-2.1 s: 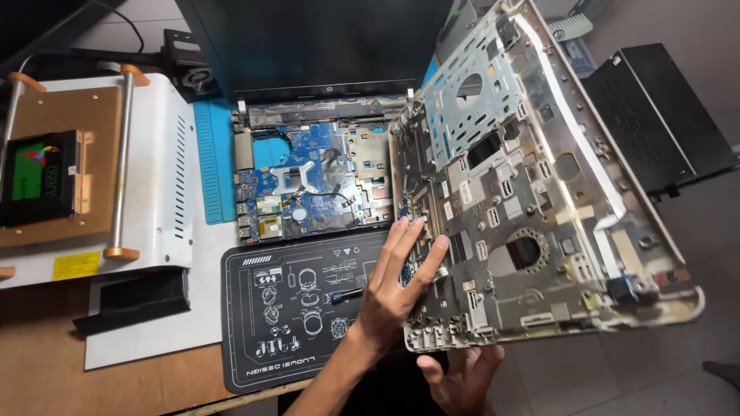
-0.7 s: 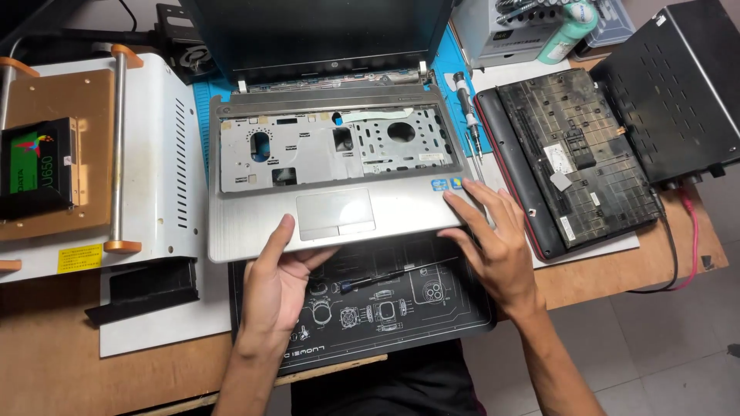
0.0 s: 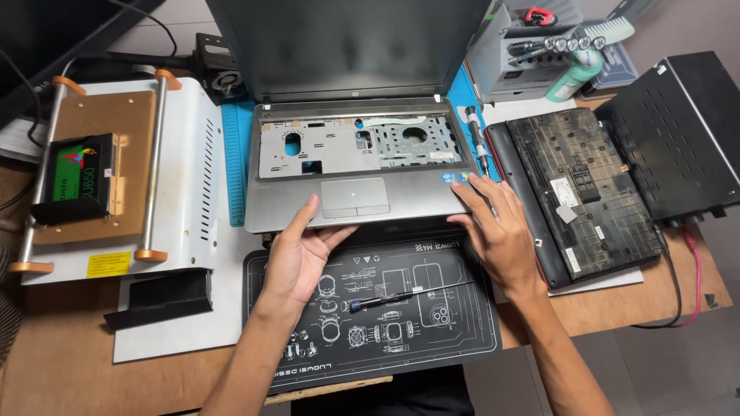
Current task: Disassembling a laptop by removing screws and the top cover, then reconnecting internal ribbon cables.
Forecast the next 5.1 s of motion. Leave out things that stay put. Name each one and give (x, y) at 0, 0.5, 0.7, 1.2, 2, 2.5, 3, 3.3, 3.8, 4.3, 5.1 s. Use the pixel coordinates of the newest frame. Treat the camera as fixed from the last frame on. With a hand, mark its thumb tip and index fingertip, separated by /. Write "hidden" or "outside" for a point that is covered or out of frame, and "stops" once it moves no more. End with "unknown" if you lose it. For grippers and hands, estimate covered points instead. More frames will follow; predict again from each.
silver palmrest top cover with touchpad: (356, 164) (359, 153) (358, 149) (355, 138) (357, 162) (354, 170) (356, 172) (358, 164) (349, 144) (342, 149) (346, 144)
grey HP laptop: (353, 102) (353, 102) (353, 102) (348, 104) (341, 116) (346, 119) (351, 120) (350, 116) (342, 110) (332, 111) (336, 108)
white ribbon cable with blue tab: (391, 120) (392, 118) (391, 116) (386, 114) (380, 122) (382, 126) (382, 126) (382, 126) (379, 112) stops
left hand: (314, 200)/(326, 201) (286, 237)/(279, 237) (256, 222)/(209, 198) (284, 214)/(214, 172) (308, 238)/(201, 174) (315, 252)/(276, 185) (308, 247)/(286, 198) (308, 237)/(293, 211) (301, 196)/(276, 175) (300, 204)/(288, 187) (287, 197)/(287, 181)
right hand: (447, 216)/(451, 185) (470, 191)/(462, 167) (478, 180)/(463, 160) (477, 157)/(466, 144) (453, 208)/(455, 183) (438, 229)/(444, 202) (438, 230)/(442, 201) (440, 219)/(450, 193) (361, 203)/(363, 173) (316, 205)/(309, 190) (322, 196)/(299, 202)

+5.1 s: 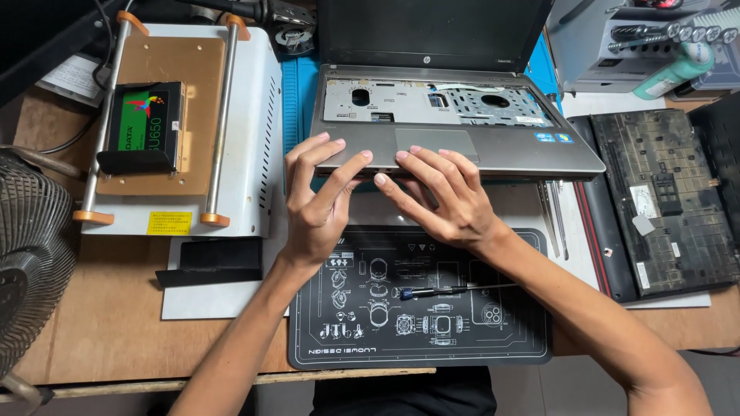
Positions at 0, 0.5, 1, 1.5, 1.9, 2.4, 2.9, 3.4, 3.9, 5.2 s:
silver palmrest top cover with touchpad: (439, 121) (435, 122) (434, 122) (439, 122) (441, 121) (442, 122) (431, 144) (424, 152) (430, 153) (412, 159)
white ribbon cable with blue tab: (466, 88) (465, 87) (464, 88) (467, 89) (469, 85) (473, 86) (465, 98) (469, 105) stops
left hand: (360, 172)/(367, 155) (368, 178)/(369, 159) (365, 175)/(362, 155) (335, 160)/(357, 150) (329, 156)/(359, 148) (326, 158)/(358, 147) (344, 198)/(366, 179) (354, 227)/(380, 173) (434, 169)/(432, 125) (474, 117)/(480, 89)
right hand: (403, 176)/(380, 180) (399, 180)/(396, 163) (405, 178)/(399, 161) (416, 182)/(417, 153) (518, 164)/(523, 139) (574, 166)/(575, 153) (528, 207)/(532, 176) (487, 215)/(501, 157) (478, 127)/(496, 83) (518, 89)/(522, 90)

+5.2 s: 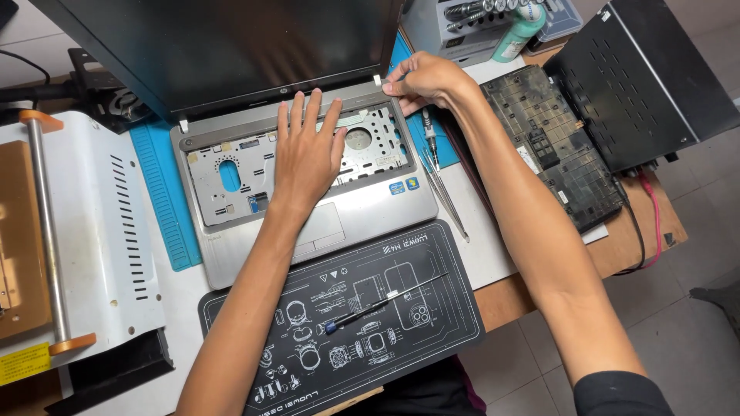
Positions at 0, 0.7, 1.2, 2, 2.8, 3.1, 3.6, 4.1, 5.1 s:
white ribbon cable with blue tab: (351, 118) (351, 118) (351, 118) (351, 118) (351, 118) (351, 118) (351, 118) (306, 121) (317, 109)
left hand: (344, 130)/(340, 101) (307, 137)/(309, 109) (242, 164)/(229, 133) (239, 169)/(230, 132) (242, 166)/(234, 127) (242, 166)/(234, 129) (254, 125)/(246, 126) (269, 130)/(283, 122) (278, 138)/(297, 135)
right hand: (383, 88)/(388, 86) (327, 133)/(337, 91) (318, 140)/(327, 99) (241, 173)/(241, 129) (401, 108)/(420, 144) (390, 119)/(413, 149) (355, 124)/(382, 159) (306, 137)/(302, 119) (311, 111)/(307, 102)

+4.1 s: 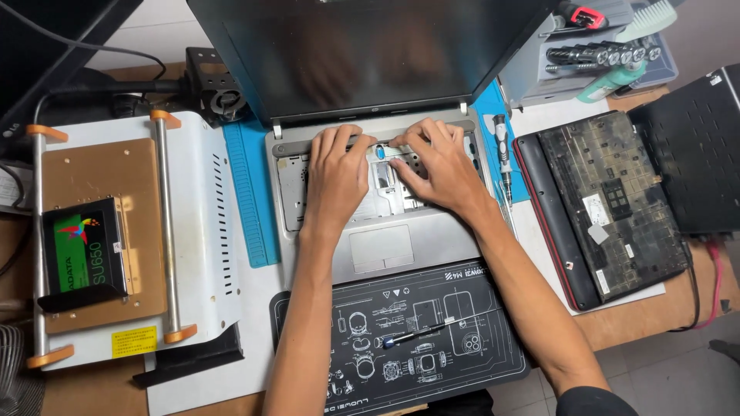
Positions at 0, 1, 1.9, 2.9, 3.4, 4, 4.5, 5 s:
white ribbon cable with blue tab: (394, 149) (411, 141) (415, 139) (415, 139) (411, 139) (424, 137) (424, 136) (409, 152)
left hand: (360, 154)/(374, 148) (365, 161)/(383, 160) (371, 167)/(385, 160) (372, 161)/(385, 158) (364, 165)/(385, 158) (363, 160)/(384, 151) (372, 152)/(385, 157) (359, 165)/(376, 158)
right hand: (393, 165)/(393, 147) (406, 143)/(405, 136) (408, 145)/(405, 134) (407, 146)/(405, 134) (406, 146)/(405, 135) (413, 143)/(412, 130) (414, 142)/(413, 128) (402, 158)/(399, 145)

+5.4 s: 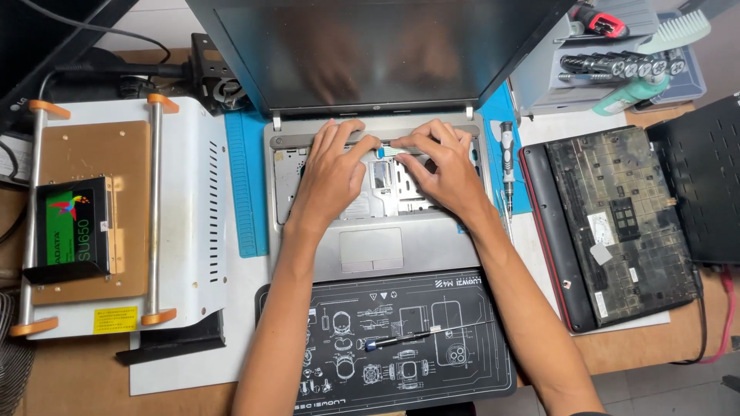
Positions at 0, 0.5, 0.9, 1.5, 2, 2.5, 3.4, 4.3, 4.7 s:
grey HP laptop: (376, 129) (376, 129) (376, 129) (376, 129) (376, 129) (376, 129) (373, 133) (366, 141) (368, 138)
white ribbon cable with blue tab: (393, 150) (386, 155) (384, 153) (392, 152) (395, 167) stops
left hand: (352, 160)/(377, 151) (353, 161)/(376, 157) (350, 158)/(372, 154) (352, 157)/(375, 160) (343, 151)/(377, 139) (341, 151)/(373, 140) (236, 127)/(246, 104) (241, 121)/(256, 99) (239, 118)/(258, 109)
right hand: (397, 158)/(394, 147) (395, 157)/(392, 148) (395, 156)/(394, 154) (399, 165)/(390, 161) (403, 157)/(393, 150) (415, 152)/(398, 146) (426, 91)/(481, 32) (409, 45)/(451, 6) (446, 27)/(472, 61)

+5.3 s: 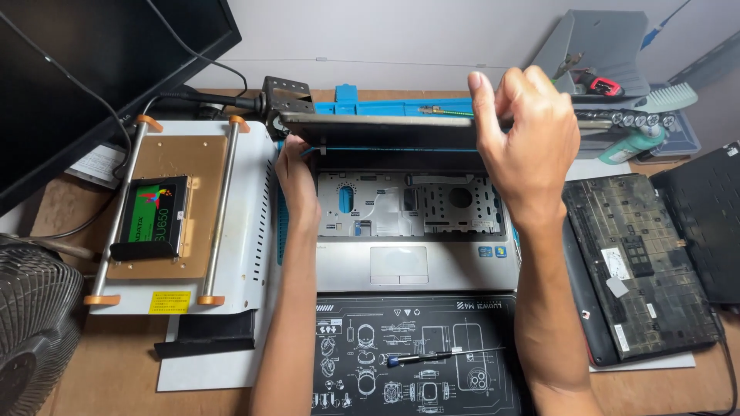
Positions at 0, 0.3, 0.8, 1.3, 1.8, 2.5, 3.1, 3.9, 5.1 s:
grey HP laptop: (407, 162) (409, 173) (406, 178) (413, 210) (404, 221) (409, 216) (410, 217) (418, 203) (418, 254)
left hand: (292, 141)/(307, 148) (291, 133)/(318, 140) (302, 132)/(311, 138) (312, 163)/(317, 141) (308, 175)/(313, 140) (326, 151)/(309, 154) (325, 142)/(311, 153) (219, 158)/(289, 168) (266, 260)/(280, 243)
right hand: (476, 77)/(503, 122) (456, 94)/(492, 147) (416, 170)/(442, 155) (418, 271)/(412, 243) (414, 292)/(419, 244) (483, 214)/(497, 198) (491, 218)/(512, 204) (525, 227)/(543, 222) (515, 308)/(513, 255)

